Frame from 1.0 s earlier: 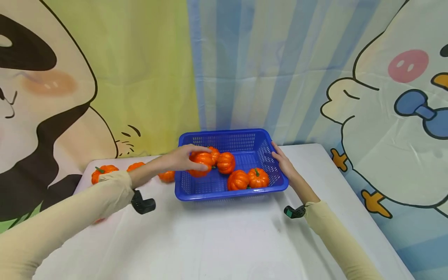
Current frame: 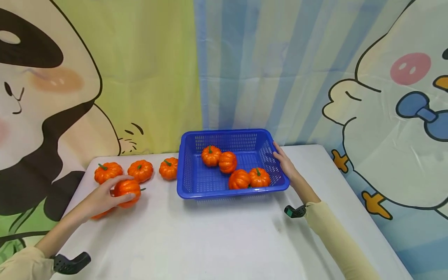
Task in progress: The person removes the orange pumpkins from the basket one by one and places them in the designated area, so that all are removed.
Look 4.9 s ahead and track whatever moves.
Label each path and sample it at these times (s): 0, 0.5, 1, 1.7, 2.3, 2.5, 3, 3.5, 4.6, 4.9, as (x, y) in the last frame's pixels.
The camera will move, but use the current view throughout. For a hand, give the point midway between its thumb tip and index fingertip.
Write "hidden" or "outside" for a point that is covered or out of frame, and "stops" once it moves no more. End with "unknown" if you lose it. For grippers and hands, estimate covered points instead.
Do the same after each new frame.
small orange pumpkin: (127, 193) (132, 191) (132, 192) (132, 193) (139, 193) (141, 195) stops
left hand: (131, 187) (134, 185) (132, 187) (134, 191) (136, 196) (137, 196) (136, 189) (155, 198) (190, 218) (209, 219)

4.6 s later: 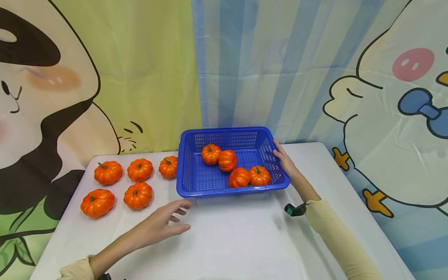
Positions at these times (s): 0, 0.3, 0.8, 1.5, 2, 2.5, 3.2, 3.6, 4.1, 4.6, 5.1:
small orange pumpkin: (227, 160) (227, 160) (227, 161) (230, 160) (226, 151) (173, 155) (155, 187) (155, 188) (149, 184) (142, 184) (145, 184)
left hand: (189, 217) (209, 218) (228, 162) (236, 157) (227, 145) (169, 147) (145, 182) (148, 183) (141, 178) (129, 173) (136, 173)

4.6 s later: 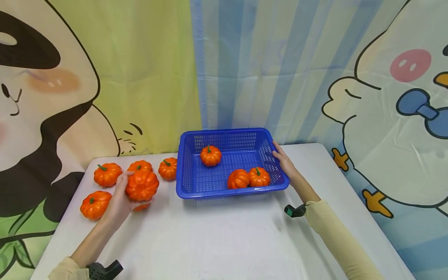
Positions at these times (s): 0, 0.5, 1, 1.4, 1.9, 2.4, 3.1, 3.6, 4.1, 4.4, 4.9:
small orange pumpkin: (142, 185) (145, 186) (152, 192) (161, 197) (170, 193) (167, 195) stops
left hand: (129, 174) (136, 175) (148, 187) (159, 194) (167, 191) (161, 190) (168, 194) (181, 198) (194, 198) (217, 187) (245, 176)

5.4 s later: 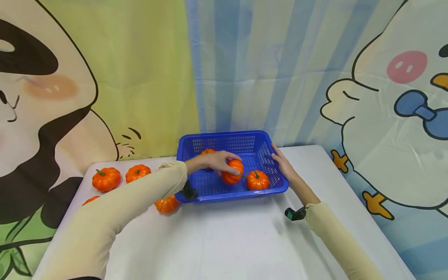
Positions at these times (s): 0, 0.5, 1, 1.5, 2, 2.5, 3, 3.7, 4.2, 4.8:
small orange pumpkin: (232, 171) (173, 152) (110, 187) (87, 212) (83, 221) (82, 230) (81, 233) (83, 232) stops
left hand: (238, 168) (173, 145) (108, 181) (81, 204) (76, 213) (76, 224) (77, 229) (77, 237) (83, 231) (101, 227)

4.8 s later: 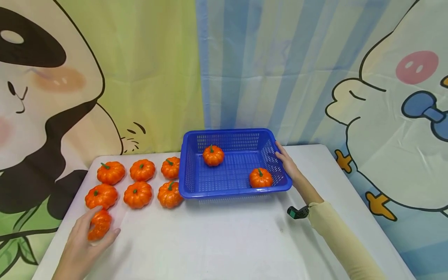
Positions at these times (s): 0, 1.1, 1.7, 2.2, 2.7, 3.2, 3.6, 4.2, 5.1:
small orange pumpkin: (214, 156) (214, 156) (214, 156) (214, 156) (214, 156) (214, 152) (204, 150) (143, 197) (130, 221)
left hand: (106, 220) (171, 228) (198, 198) (212, 153) (212, 154) (214, 150) (202, 149) (143, 193) (126, 220)

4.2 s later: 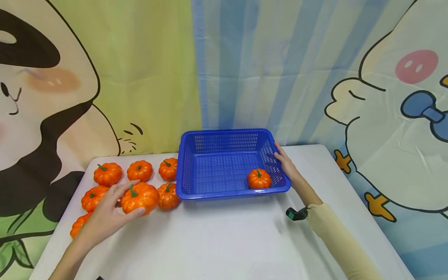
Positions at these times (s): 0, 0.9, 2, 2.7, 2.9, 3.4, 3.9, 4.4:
small orange pumpkin: (139, 199) (125, 224) stops
left hand: (140, 195) (123, 222) (122, 221) (141, 222) (155, 222) (182, 219) (221, 221) (251, 198)

